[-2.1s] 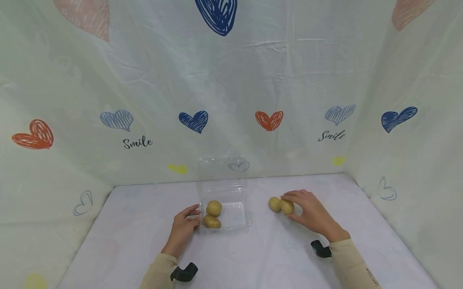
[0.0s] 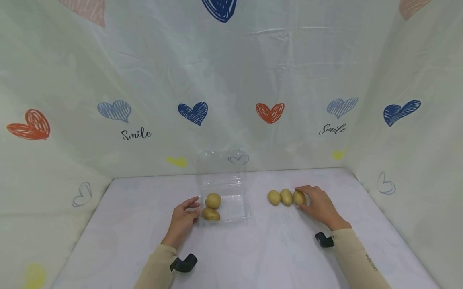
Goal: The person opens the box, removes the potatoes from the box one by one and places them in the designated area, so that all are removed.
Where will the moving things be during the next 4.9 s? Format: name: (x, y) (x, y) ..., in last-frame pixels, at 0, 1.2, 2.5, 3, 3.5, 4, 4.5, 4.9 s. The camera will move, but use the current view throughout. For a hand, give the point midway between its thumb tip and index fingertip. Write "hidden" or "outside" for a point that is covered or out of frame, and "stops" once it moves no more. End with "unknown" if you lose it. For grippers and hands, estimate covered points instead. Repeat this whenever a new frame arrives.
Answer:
right hand: (297, 200) (287, 201) (230, 207) (218, 207) (211, 206) (209, 205) (208, 204) (212, 207)

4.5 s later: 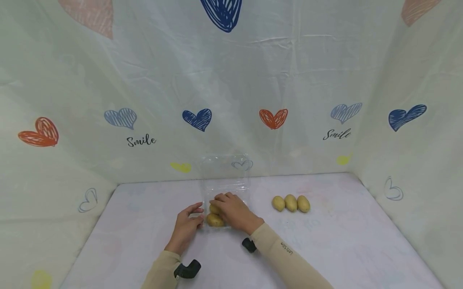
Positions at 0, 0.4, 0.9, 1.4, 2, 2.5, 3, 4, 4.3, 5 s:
round yellow potato: (216, 207) (220, 210) (225, 211) (235, 206) (257, 201) (275, 209) (281, 219) (281, 219) (281, 219) (278, 222)
right hand: (212, 210) (216, 212) (220, 213) (231, 209) (253, 204) (273, 212) (279, 221) (281, 220) (279, 220) (278, 224)

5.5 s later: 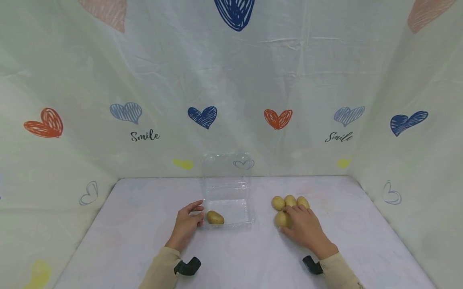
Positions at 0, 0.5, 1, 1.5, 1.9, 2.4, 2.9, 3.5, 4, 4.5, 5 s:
right hand: (282, 222) (282, 222) (280, 220) (280, 218) (269, 214) (245, 215) (230, 216) (222, 214) (218, 216) (215, 219) (212, 221)

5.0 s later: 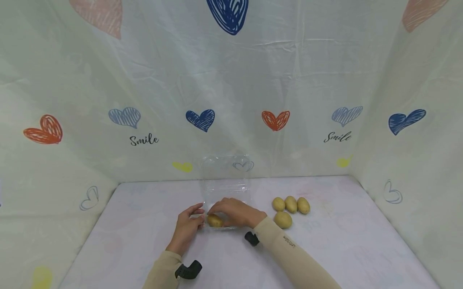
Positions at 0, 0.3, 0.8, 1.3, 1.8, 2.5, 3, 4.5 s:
oblong brownish potato: (216, 221) (216, 221) (217, 220) (224, 213) (234, 210) (254, 208) (271, 209) (299, 220)
right hand: (213, 223) (212, 224) (213, 224) (221, 217) (231, 213) (252, 211) (269, 212) (298, 222)

